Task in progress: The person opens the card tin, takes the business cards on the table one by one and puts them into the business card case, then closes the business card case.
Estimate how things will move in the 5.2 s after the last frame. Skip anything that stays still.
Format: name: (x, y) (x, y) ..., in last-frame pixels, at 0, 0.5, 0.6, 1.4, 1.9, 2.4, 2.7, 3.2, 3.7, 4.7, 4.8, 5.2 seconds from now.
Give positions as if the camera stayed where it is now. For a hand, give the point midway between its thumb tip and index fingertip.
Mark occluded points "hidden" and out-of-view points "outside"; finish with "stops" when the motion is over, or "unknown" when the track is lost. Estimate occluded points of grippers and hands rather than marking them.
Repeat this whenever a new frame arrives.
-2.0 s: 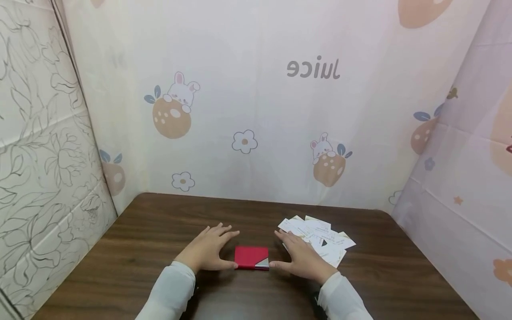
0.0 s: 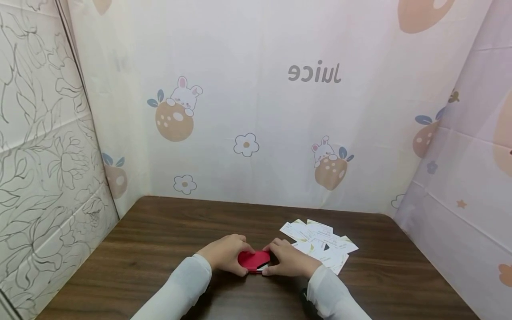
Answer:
left hand: (258, 265) (256, 261) (254, 259) (251, 238) (251, 231) (251, 234) (250, 238) (248, 241) (250, 258) stops
right hand: (270, 265) (270, 265) (270, 264) (275, 263) (275, 265) (276, 266) (275, 266) (275, 266) (277, 269) (288, 250) (294, 244) (318, 225)

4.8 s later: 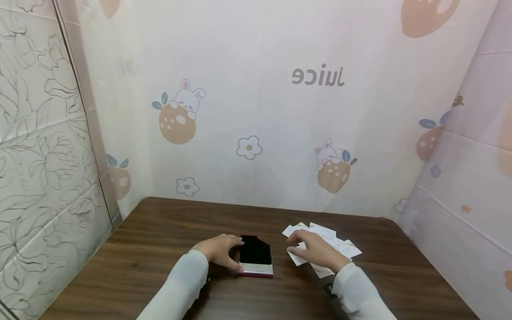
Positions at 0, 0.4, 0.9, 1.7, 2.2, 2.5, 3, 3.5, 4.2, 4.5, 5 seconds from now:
white business card: (322, 231) (322, 231) (322, 231) (321, 232) (321, 232) (322, 233) (322, 232) (324, 229) (319, 226) (309, 226) (283, 232)
right hand: (296, 246) (320, 228) (330, 228) (332, 232) (332, 234) (334, 235) (334, 235) (336, 227) (330, 222) (318, 223) (291, 227)

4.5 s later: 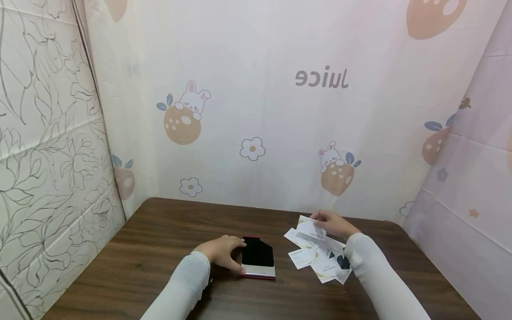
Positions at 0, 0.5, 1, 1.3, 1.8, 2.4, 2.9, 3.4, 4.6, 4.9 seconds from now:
white business card: (311, 228) (285, 233) (263, 243) (258, 245) (258, 252) (257, 256) (257, 261) stops
right hand: (321, 224) (294, 228) (271, 238) (266, 240) (264, 246) (264, 254) (265, 262) (265, 263) (288, 237) (306, 233)

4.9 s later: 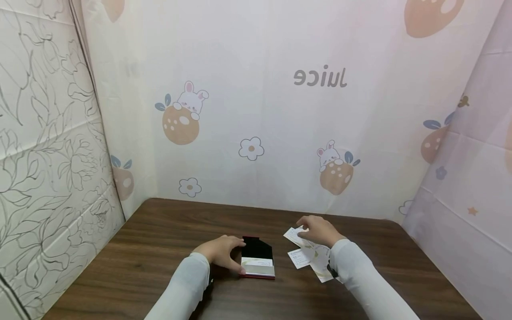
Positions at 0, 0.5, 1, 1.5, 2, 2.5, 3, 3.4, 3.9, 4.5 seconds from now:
white business card: (303, 232) (305, 233) (305, 234) (305, 233) (304, 231) (304, 231) (305, 230) (304, 227) (288, 227) (265, 239)
right hand: (306, 232) (315, 235) (315, 236) (315, 235) (315, 232) (319, 229) (320, 228) (317, 222) (300, 222) (272, 232)

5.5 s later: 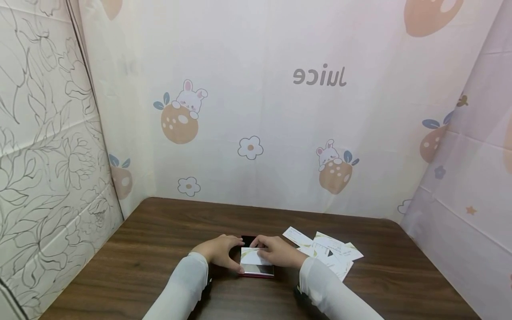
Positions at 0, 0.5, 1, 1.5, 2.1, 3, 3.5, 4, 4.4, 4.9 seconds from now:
right hand: (261, 253) (262, 260) (262, 261) (265, 260) (293, 239) (305, 238) (304, 239) (304, 236) (308, 229) (306, 227)

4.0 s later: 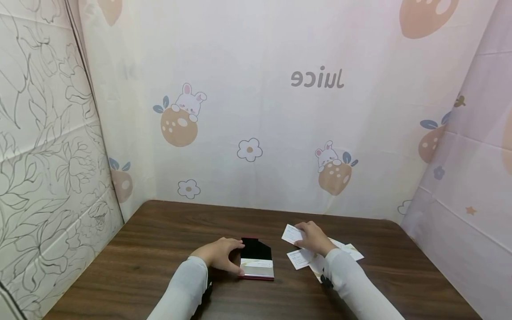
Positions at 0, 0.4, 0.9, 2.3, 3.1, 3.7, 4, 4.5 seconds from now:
white business card: (294, 235) (295, 234) (295, 233) (257, 247) (256, 255) (255, 262) stops
right hand: (304, 238) (308, 231) (306, 228) (267, 241) (265, 249) (263, 261) stops

